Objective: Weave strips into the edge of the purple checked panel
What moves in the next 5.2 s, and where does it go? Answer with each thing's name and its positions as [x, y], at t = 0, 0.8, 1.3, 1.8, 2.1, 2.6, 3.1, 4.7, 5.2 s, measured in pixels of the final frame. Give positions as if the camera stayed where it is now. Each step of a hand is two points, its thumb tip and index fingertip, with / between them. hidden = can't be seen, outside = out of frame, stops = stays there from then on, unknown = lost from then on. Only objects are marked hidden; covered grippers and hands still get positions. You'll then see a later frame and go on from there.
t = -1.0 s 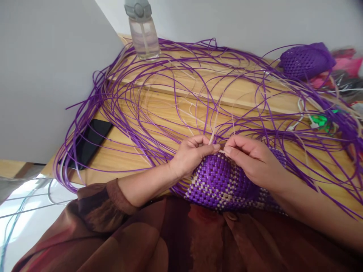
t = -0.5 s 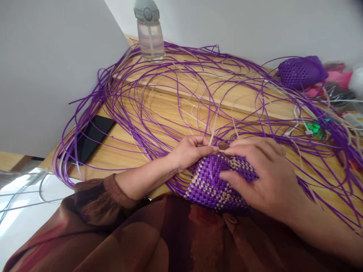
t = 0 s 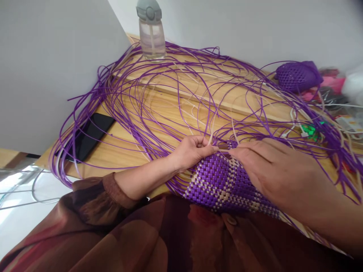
long beige weaving strip: [224, 151] [225, 150] [227, 155] [220, 149] [219, 147] [213, 136] [213, 132] [205, 117] [203, 107]
right hand: [243, 165]/[230, 160] [220, 141]/[218, 144] [238, 164]/[235, 164] [222, 144]/[224, 146] [221, 148]/[221, 145] [218, 144]/[213, 145] [219, 144]/[208, 143] [216, 131]/[208, 124] [202, 123]/[202, 120]

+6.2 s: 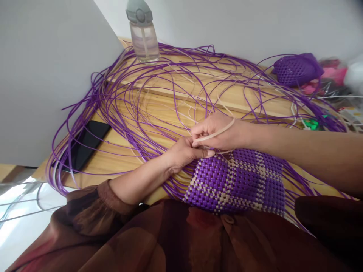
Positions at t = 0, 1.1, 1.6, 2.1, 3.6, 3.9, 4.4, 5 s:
long beige weaving strip: [217, 133] [200, 122] [195, 123] [199, 126] [196, 121] [196, 121] [195, 116] [197, 114]
long purple weaving strip: hidden hidden [206, 157] [207, 158] [212, 153] [216, 122] [215, 119] [211, 129]
left hand: [217, 154]/[214, 146] [212, 151]/[206, 148] [212, 151]/[201, 148] [210, 149]/[200, 149] [217, 153]/[208, 154] [216, 153]/[207, 154] [218, 148]/[209, 154] [210, 160]/[202, 155]
right hand: [195, 141]/[200, 148] [213, 145]/[194, 139] [210, 165]/[208, 161] [207, 163]/[213, 172] [210, 143]/[216, 153] [212, 123]/[219, 129] [215, 98]/[220, 103] [220, 120]/[226, 130]

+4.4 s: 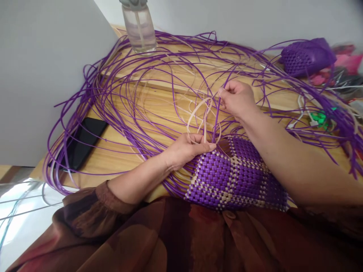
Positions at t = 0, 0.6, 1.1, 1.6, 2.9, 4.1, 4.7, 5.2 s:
purple checked woven panel: [236, 177] [236, 178] [237, 186] [235, 186] [234, 187] [235, 183] stops
long beige weaving strip: [196, 110] [198, 109] [221, 117] [213, 123] [216, 168] [226, 177] [230, 181] [227, 181]
long purple weaving strip: [218, 113] [213, 125] hidden hidden hidden hidden hidden hidden
left hand: [221, 145]/[211, 152] [212, 157]/[204, 152] [214, 159]/[204, 150] [214, 160]/[204, 151] [214, 158]/[208, 152] [215, 159]/[206, 151] [215, 160]/[207, 146] [216, 153]/[208, 149]
right hand: [218, 90]/[223, 96] [223, 115]/[229, 125] [211, 129]/[214, 131] [219, 143]/[208, 144] [206, 144]/[206, 148] [195, 130]/[201, 131] [212, 128]/[228, 140] [232, 142]/[222, 145]

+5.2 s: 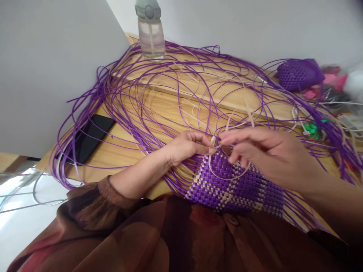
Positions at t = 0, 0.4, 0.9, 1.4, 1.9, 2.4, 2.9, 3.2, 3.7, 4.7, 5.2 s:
long beige weaving strip: [228, 179] [227, 182] [225, 181] [217, 176] [217, 180] [216, 161] [221, 148] [218, 149] [217, 141] [212, 130] [263, 83]
left hand: [219, 153]/[211, 150] [217, 150]/[214, 149] [223, 149]/[211, 150] [221, 147]/[209, 151] [223, 150]/[208, 150] [224, 150]/[210, 151] [223, 151]/[211, 151] [220, 151]/[211, 150] [219, 153]/[211, 150] [215, 149]/[211, 149] [213, 148]/[207, 149]
right hand: [234, 143]/[225, 146] [220, 149]/[226, 155] [222, 153]/[232, 161] [226, 179]/[224, 176] [238, 183]/[228, 186] [224, 150]/[230, 158] [218, 134]/[218, 136] [228, 156]/[226, 157] [218, 146]/[220, 145] [206, 127]/[213, 142] unknown

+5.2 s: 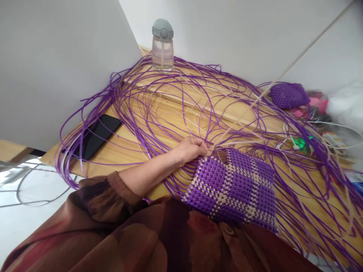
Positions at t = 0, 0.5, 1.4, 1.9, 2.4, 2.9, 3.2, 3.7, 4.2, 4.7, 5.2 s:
purple checked woven panel: [230, 187] [233, 183] [237, 179] [237, 179] [237, 182] [235, 182] [234, 180] [234, 180] [236, 182] [233, 180] [232, 179]
long beige weaving strip: [258, 100] [180, 122] [165, 123] [165, 123] [160, 126] [155, 130] [153, 129] [152, 131] [161, 122] [159, 122] [157, 121]
left hand: [214, 153]/[207, 154] [218, 154]/[213, 155] [216, 150]/[211, 147] [217, 151]/[205, 149] [216, 150]/[204, 151] [217, 151]/[204, 152] [217, 153]/[206, 153] [214, 150]/[203, 152] [217, 152]/[207, 149] [216, 152]/[202, 152] [216, 152]/[202, 152]

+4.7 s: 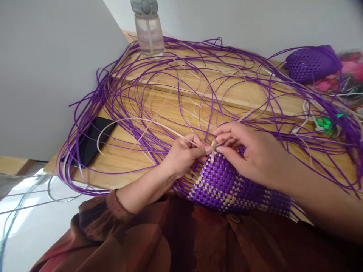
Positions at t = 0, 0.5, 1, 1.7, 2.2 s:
long beige weaving strip: [149, 120] [146, 120] [144, 121] [140, 123] [143, 122]
left hand: [217, 149]/[201, 148] [217, 149]/[201, 149] [216, 148]/[200, 148] [219, 149]/[209, 151] [219, 149]/[210, 152]
right hand: [221, 150]/[215, 141] [216, 165]/[218, 170] [215, 171]/[213, 176] [205, 168]/[209, 175] [211, 136]/[215, 143]

